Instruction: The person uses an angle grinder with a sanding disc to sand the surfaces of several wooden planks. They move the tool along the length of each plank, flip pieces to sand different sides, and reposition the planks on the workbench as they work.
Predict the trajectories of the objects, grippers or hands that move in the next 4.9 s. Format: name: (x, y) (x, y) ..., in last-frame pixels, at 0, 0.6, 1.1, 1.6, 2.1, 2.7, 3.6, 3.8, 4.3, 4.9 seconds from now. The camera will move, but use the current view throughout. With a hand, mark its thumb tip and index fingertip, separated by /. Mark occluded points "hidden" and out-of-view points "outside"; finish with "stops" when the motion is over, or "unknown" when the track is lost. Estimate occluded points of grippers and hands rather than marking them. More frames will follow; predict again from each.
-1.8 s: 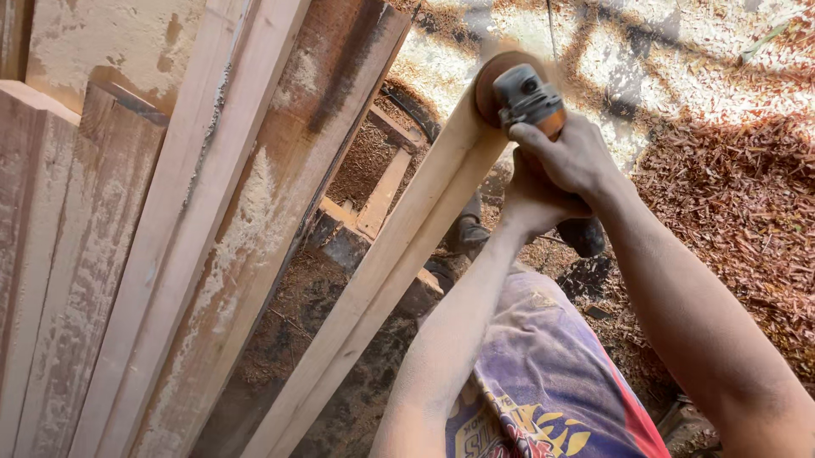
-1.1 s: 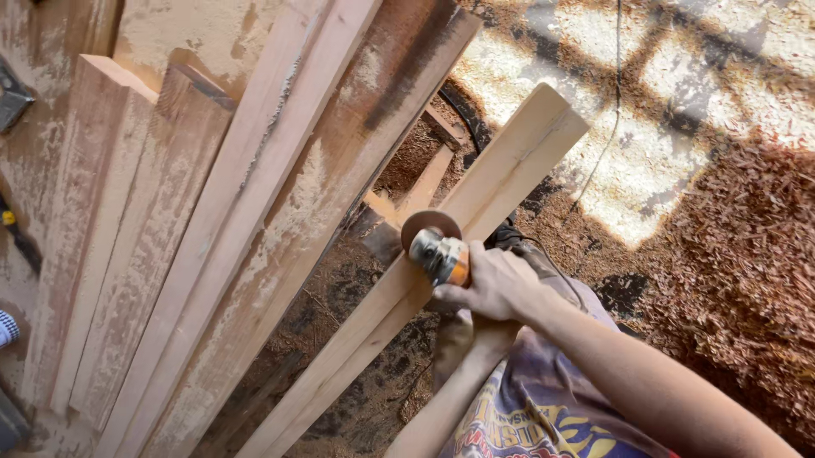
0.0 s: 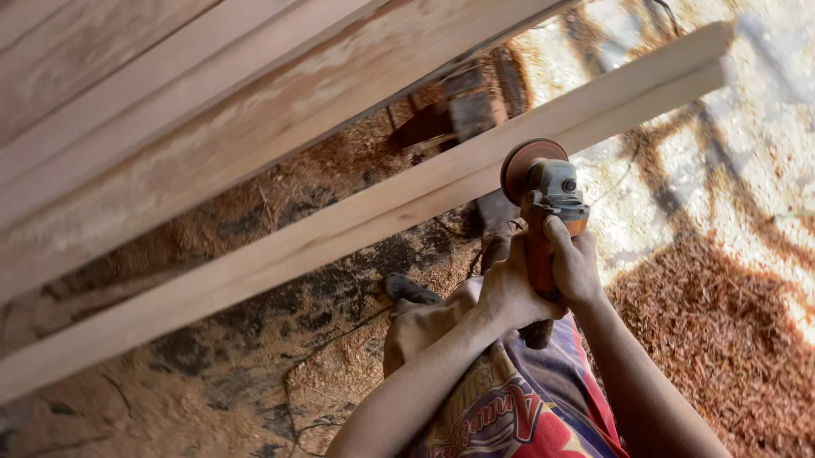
orange and grey angle grinder: (550, 223) (270, 315) (152, 344) (27, 392) (36, 451) outside (45, 437) (64, 428) (133, 405) (37, 445)
left hand: (563, 317)/(533, 239) (333, 370)/(269, 327) (207, 390)/(154, 353) (77, 439)/(35, 402) outside/(44, 451) outside outside/(60, 442) outside/(69, 438) outside/(146, 410) outside/(49, 449)
right hand: (554, 221)/(540, 217) (271, 314)/(271, 308) (139, 342)/(160, 331) (11, 395)/(39, 378) (25, 456)/outside outside (26, 441)/(39, 454) (48, 433)/(63, 443) (115, 407)/(125, 418) (20, 457)/(43, 450)

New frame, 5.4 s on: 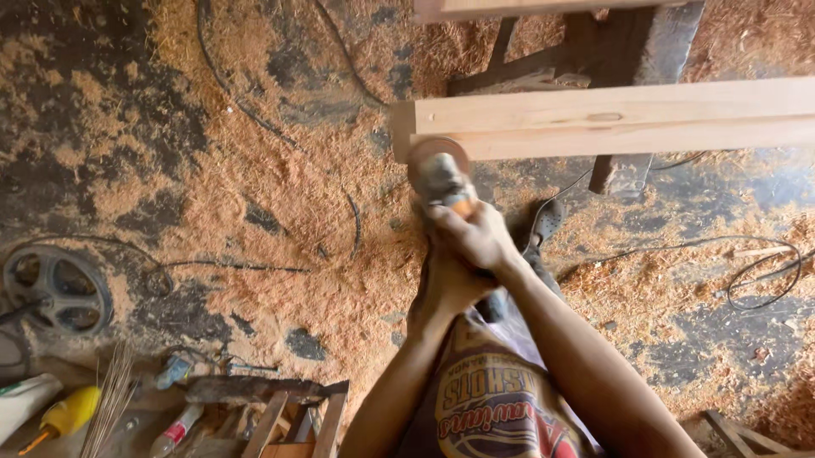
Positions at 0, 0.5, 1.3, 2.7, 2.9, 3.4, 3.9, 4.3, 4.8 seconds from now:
orange and grey angle grinder: (453, 206) (487, 217) (681, 212) outside outside outside (765, 199) outside outside
left hand: (511, 274)/(481, 221) (507, 286)/(487, 233) (723, 294)/(692, 229) outside outside outside (807, 269)/(773, 215) outside/(813, 222) outside
right hand: (445, 211)/(455, 225) (478, 219)/(475, 232) (685, 221)/(678, 206) outside outside outside (789, 215)/(764, 197) outside outside

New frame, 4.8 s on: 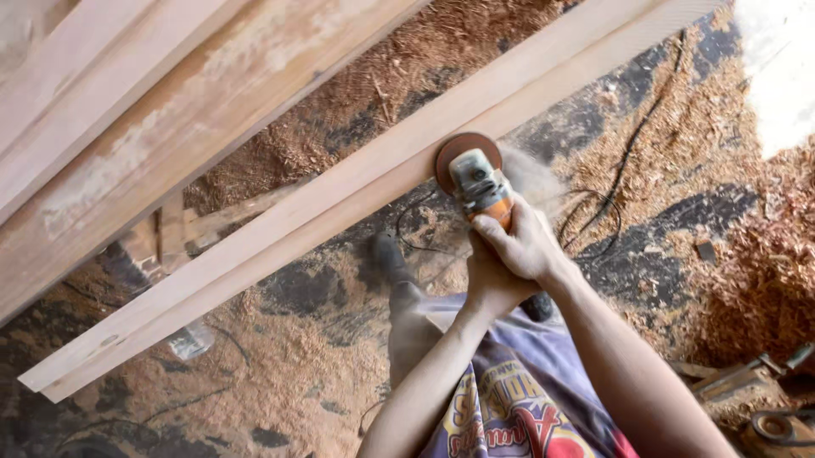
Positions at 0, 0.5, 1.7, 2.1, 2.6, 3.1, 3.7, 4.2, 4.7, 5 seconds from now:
orange and grey angle grinder: (488, 206) (656, 119) (580, 149) outside (779, 37) (592, 137) outside outside outside outside
left hand: (548, 266)/(502, 217) (695, 215)/(638, 153) (672, 204)/(597, 161) outside outside/(760, 68) (707, 160)/(632, 135) outside outside outside outside
right hand: (477, 220)/(485, 191) (650, 131)/(641, 137) (578, 166)/(582, 141) outside/(814, 17) (786, 51)/(758, 54) (612, 155)/(615, 135) outside outside outside outside

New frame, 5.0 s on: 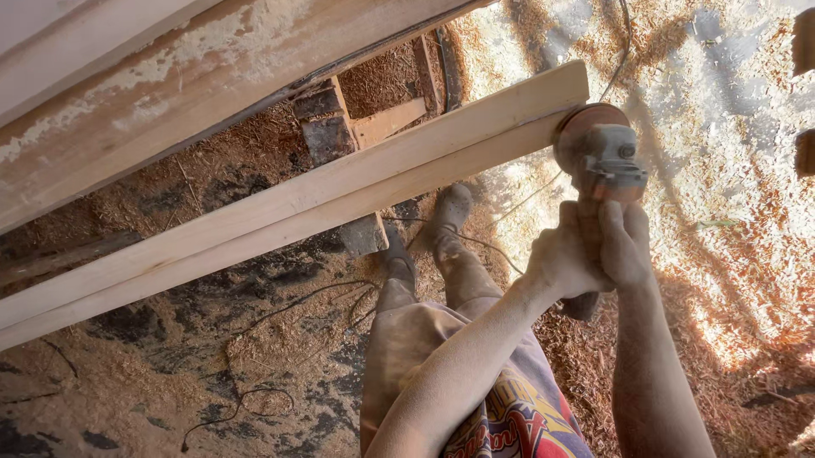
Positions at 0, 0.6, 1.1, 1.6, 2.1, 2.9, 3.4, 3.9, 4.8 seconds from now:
orange and grey angle grinder: (606, 188) (363, 264) (444, 243) (623, 202) (577, 251) (427, 356) (306, 269) (363, 237) (620, 135)
long narrow pale wooden plank: (255, 226) (255, 226) (255, 226) (255, 226) (255, 226) (238, 206) (224, 205) (238, 217) (261, 204)
left hand: (615, 278)/(585, 215) (422, 310)/(388, 270) (496, 308)/(460, 261) (616, 293)/(590, 227) (489, 320)/(476, 257) (196, 240)/(201, 198) (213, 222)/(168, 186) (205, 227)/(179, 207) (256, 206)/(237, 181)
right hand: (605, 204)/(587, 201) (359, 287)/(376, 259) (439, 265)/(454, 240) (625, 217)/(611, 206) (553, 269)/(560, 249) (395, 365)/(422, 333) (284, 299)/(310, 264) (347, 263)/(372, 232) (581, 164)/(638, 130)

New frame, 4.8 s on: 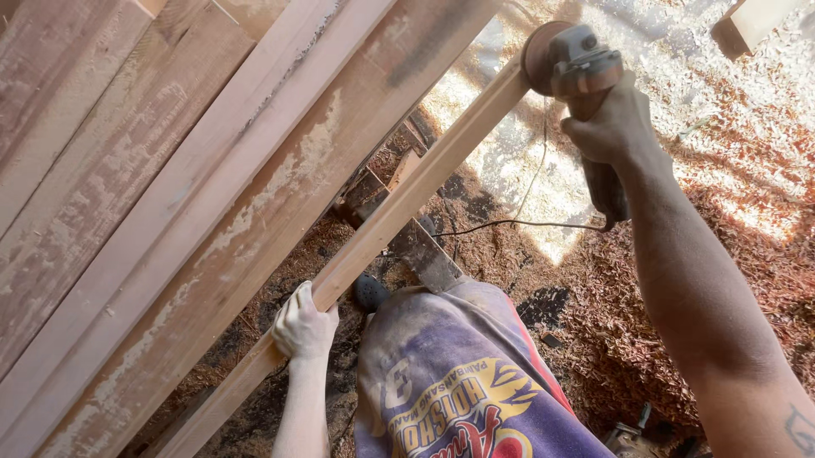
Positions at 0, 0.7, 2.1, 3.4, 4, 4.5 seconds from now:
orange and grey angle grinder: (588, 95) (433, 243) (472, 217) (332, 341) outside (352, 354)
long narrow pale wooden plank: (312, 303) (288, 328) (289, 323) (248, 376) (255, 372) (262, 370)
left hand: (328, 296)/(306, 282) (344, 303)/(308, 275) (319, 319)/(291, 307) (240, 421)/(200, 390) outside outside
right hand: (572, 130)/(599, 86) (441, 272)/(451, 236) (462, 247)/(489, 202) (330, 368)/(352, 335) outside (344, 378)/(352, 347)

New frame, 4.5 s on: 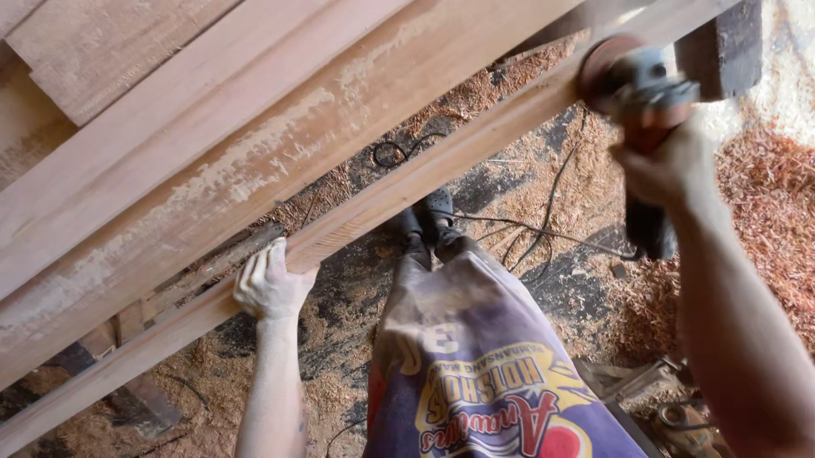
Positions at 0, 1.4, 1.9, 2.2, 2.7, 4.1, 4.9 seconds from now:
orange and grey angle grinder: (649, 121) (361, 286) (557, 172) (431, 226) (228, 359) (415, 264) (161, 401)
long narrow pale wooden plank: (427, 172) (324, 237) (367, 210) (342, 224) (258, 272) (330, 235) (203, 317)
left hand: (314, 255)/(282, 241) (209, 326)/(180, 309) (202, 325)/(174, 314) (209, 320)/(182, 311) (137, 365)/(100, 351) (109, 390)/(79, 379) (77, 411)/(50, 397)
right hand: (620, 153)/(640, 119) (360, 314)/(379, 291) (526, 187)/(543, 159) (413, 245)/(429, 215) (224, 384)/(250, 356) (394, 282)/(414, 253) (151, 423)/(182, 402)

